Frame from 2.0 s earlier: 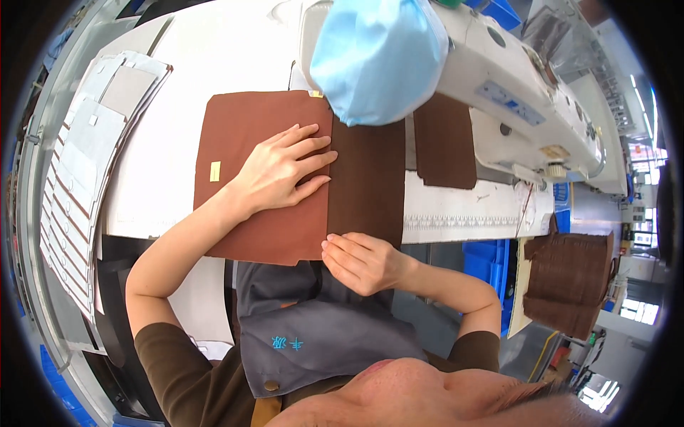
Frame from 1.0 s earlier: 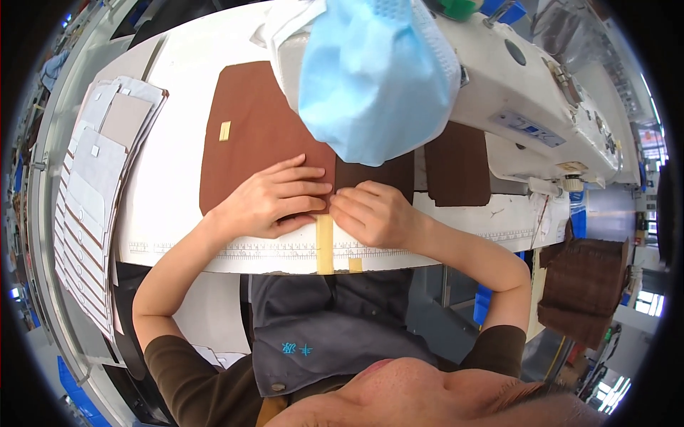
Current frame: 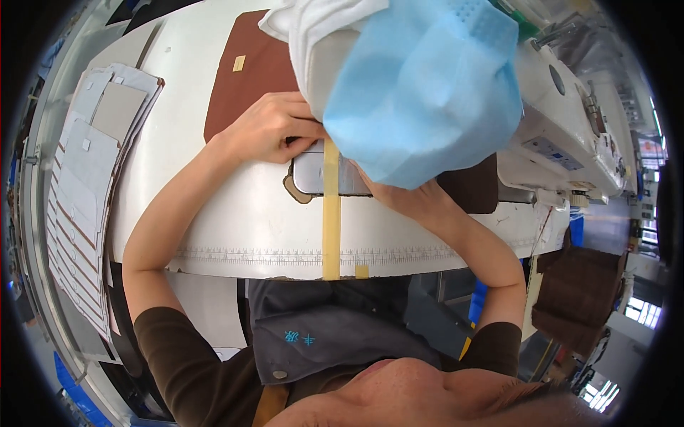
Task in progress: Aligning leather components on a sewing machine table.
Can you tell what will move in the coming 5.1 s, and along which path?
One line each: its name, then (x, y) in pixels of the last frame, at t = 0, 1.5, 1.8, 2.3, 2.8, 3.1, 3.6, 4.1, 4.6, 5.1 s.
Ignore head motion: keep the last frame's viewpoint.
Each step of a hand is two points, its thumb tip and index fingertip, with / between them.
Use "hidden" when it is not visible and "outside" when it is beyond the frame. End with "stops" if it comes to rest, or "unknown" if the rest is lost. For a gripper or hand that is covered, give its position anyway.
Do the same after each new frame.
reddish-brown leather panel with pale backing: (262, 80) (201, 234) (232, 240) (218, 328) (229, 337) (217, 346) stops
dark brown lining piece: hidden (219, 158) (190, 209) (215, 365) (216, 364) (219, 380) hidden hidden hidden hidden
reddish-brown leather panel with pale backing: (88, 160) (88, 160) (88, 160) (88, 160) (88, 160) (88, 160) (83, 156) (249, 200) (238, 229) (274, 222)
dark brown lining piece: (472, 184) (472, 184) (472, 184) (472, 184) (462, 136) (469, 152) (392, 219) (387, 220) stops
left hand: (305, 133)/(327, 133) (148, 181)/(152, 187) (172, 249)/(126, 235) (217, 361)/(210, 357) (222, 361)/(213, 377) (73, 253)/(65, 244) (63, 173)/(60, 178) (298, 171)/(271, 136) (233, 135)/(224, 137) (304, 137)/(326, 137)
right hand: (362, 166)/(348, 151) (236, 258)/(227, 211) (249, 270)/(236, 257) (284, 278)/(267, 272) (463, 151)/(465, 138) (465, 160)/(470, 159) (369, 250)/(369, 234) (348, 198)/(351, 148) (348, 193)/(350, 148) unknown

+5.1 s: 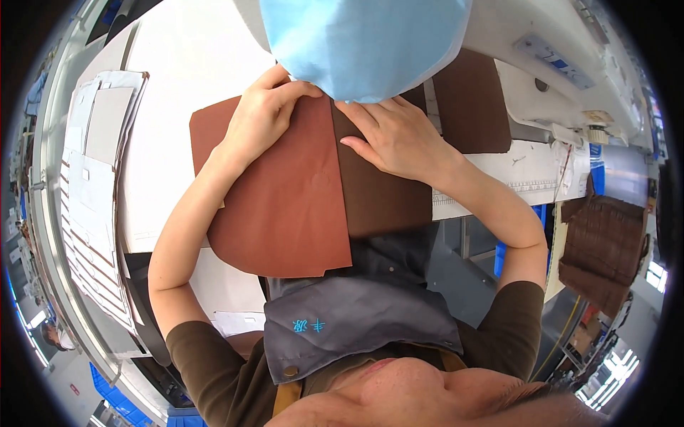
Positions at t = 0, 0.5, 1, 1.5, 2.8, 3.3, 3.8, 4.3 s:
reddish-brown leather panel with pale backing: (278, 187) (276, 178) (275, 179) (270, 159) (269, 153) (261, 122) (258, 93) (248, 68)
dark brown lining piece: (384, 170) (386, 171) (386, 173) (386, 146) (383, 148) (384, 135) (389, 115) hidden
left hand: (291, 95)/(313, 90) (288, 93)/(318, 88) (289, 97)/(318, 92) (329, 246)/(338, 222) (331, 138)/(335, 124) (326, 142)/(330, 124) (314, 136)/(326, 119) (299, 128)/(316, 116)

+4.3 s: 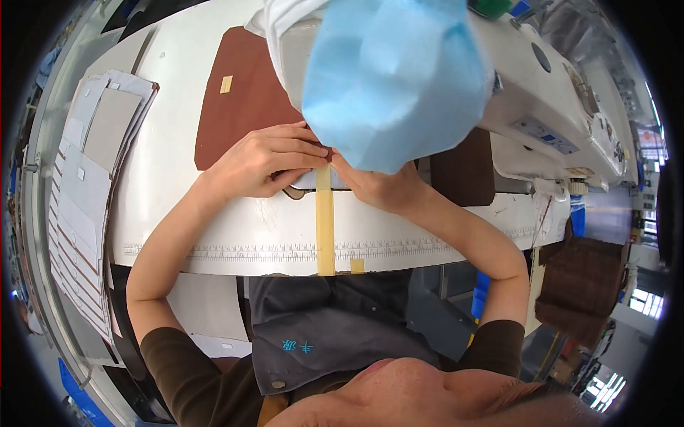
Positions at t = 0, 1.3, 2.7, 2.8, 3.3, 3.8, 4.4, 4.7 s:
reddish-brown leather panel with pale backing: (256, 101) (273, 70) (185, 334) (185, 331) (180, 342) (169, 368) hidden hidden
dark brown lining piece: hidden hidden (199, 356) (198, 353) (193, 362) (181, 386) hidden hidden
reddish-brown leather panel with pale backing: (83, 189) (83, 189) (83, 189) (83, 189) (83, 189) (87, 182) (204, 194) (241, 209)
dark brown lining piece: (464, 169) (464, 169) (464, 169) (464, 169) (458, 170) (372, 244) (373, 225) (376, 220)
left hand: (300, 171)/(319, 162) (298, 9)/(279, 12) (196, 354)/(192, 358) (197, 350)/(188, 358) (65, 237)/(58, 238) (69, 206)/(67, 217) (250, 195)/(250, 148) (292, 143)/(282, 118)
right hand: (347, 161)/(345, 158) (365, 191)/(358, 184) (439, 156)/(431, 141) (466, 135)/(463, 120) (465, 151)/(472, 152) (362, 235)/(355, 217) (346, 202)/(340, 167) (343, 194)/(336, 156)

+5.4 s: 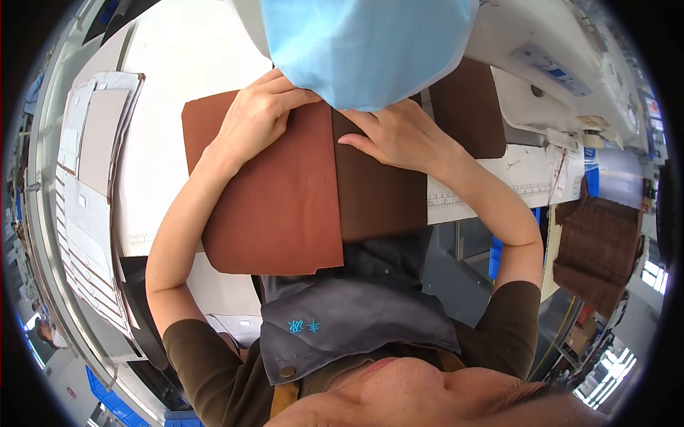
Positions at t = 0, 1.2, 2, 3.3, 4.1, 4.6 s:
reddish-brown leather panel with pale backing: (273, 184) (266, 173) (266, 169) (254, 112) (239, 73) (234, 51)
dark brown lining piece: (381, 173) (380, 169) (383, 174) (377, 132) hidden hidden
left hand: (280, 102)/(317, 94) (324, 251)/(331, 233) (328, 246)/(335, 240) (320, 139)/(328, 123) (297, 130)/(315, 121) (295, 91)/(312, 83)
right hand: (346, 143)/(337, 103) (351, 234)/(351, 227) (356, 245)/(352, 242) (349, 189)/(343, 181) (349, 124)/(348, 123) (359, 108)/(345, 98)

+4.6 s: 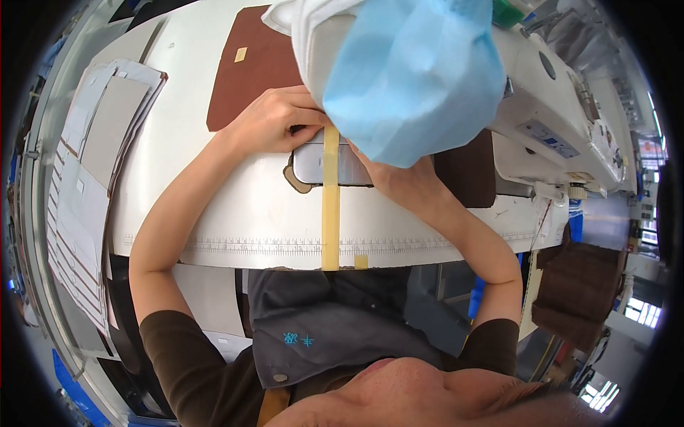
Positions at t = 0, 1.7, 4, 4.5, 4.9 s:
reddish-brown leather panel with pale backing: (256, 73) (200, 278) hidden hidden hidden
reddish-brown leather panel with pale backing: (83, 203) (83, 203) (208, 199) (215, 195) (233, 208)
dark brown lining piece: (467, 171) (467, 171) (387, 216) (393, 213) (382, 211)
left hand: (310, 125)/(328, 120) (194, 324)/(194, 317) (295, 182)/(294, 150) (317, 187)/(328, 161) (274, 140)/(275, 136)
right hand: (366, 149)/(355, 138) (259, 338)/(235, 328) (375, 206)/(379, 175) (364, 197)/(370, 165) (345, 193)/(347, 148)

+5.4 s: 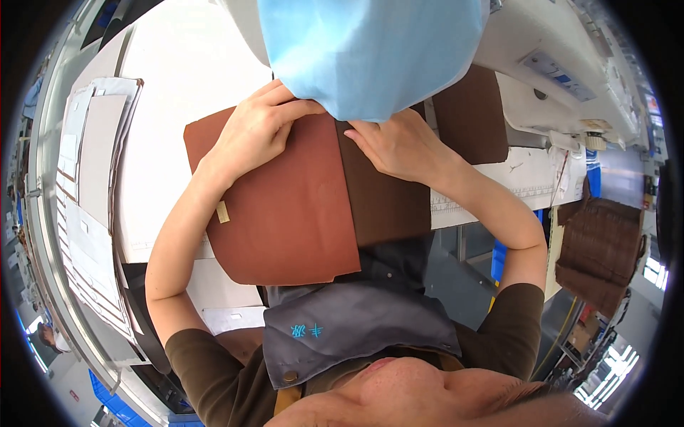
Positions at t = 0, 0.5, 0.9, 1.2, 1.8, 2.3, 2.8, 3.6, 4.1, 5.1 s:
reddish-brown leather panel with pale backing: (280, 197) (277, 192) (277, 192) (272, 180) (270, 185) (264, 186) (256, 146) (245, 95) (228, 66) (253, 50)
dark brown lining piece: (387, 184) (387, 181) (387, 185) (390, 175) (393, 210) (382, 188) (379, 153) (400, 123) hidden hidden
left hand: (283, 117)/(317, 106) (274, 109)/(309, 101) (280, 102)/(315, 94) (338, 248)/(347, 223) (327, 252)/(336, 248) (331, 179)/(341, 158) (331, 154)/(341, 132) (307, 171)/(318, 160) (298, 124)/(313, 117) outside
right hand: (352, 136)/(341, 112) (353, 136)/(344, 116) (353, 126)/(340, 107) (359, 250)/(357, 232) (358, 247)/(357, 247) (359, 256)/(354, 249) (355, 222)/(351, 216) (346, 156)/(342, 153) (352, 126)/(337, 111) (464, 114)/(469, 106)

